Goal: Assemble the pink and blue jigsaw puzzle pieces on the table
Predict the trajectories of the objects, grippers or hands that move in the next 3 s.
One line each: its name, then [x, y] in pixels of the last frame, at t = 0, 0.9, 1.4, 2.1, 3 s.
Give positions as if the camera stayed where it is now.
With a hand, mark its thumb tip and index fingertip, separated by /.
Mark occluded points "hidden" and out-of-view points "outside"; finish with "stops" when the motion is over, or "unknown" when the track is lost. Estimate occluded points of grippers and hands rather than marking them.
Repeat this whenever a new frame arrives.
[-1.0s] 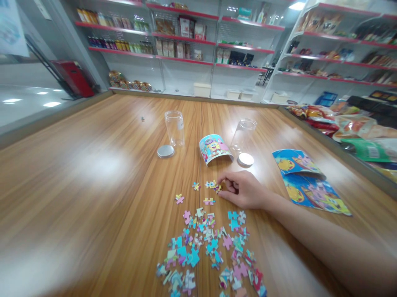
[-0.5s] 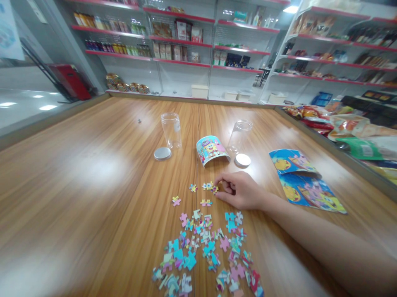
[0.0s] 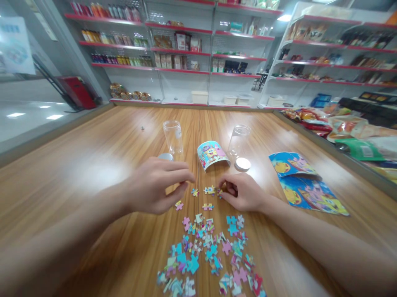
yellow and blue puzzle piece: [195, 192] [205, 196] [204, 195] [204, 196] [199, 197]
left hand: [184, 190]/[191, 184] [203, 199]/[202, 193] [202, 199]/[201, 193] [202, 199]/[201, 195] [198, 199]/[197, 194]
right hand: [223, 196]/[221, 190] [220, 197]/[211, 190] stops

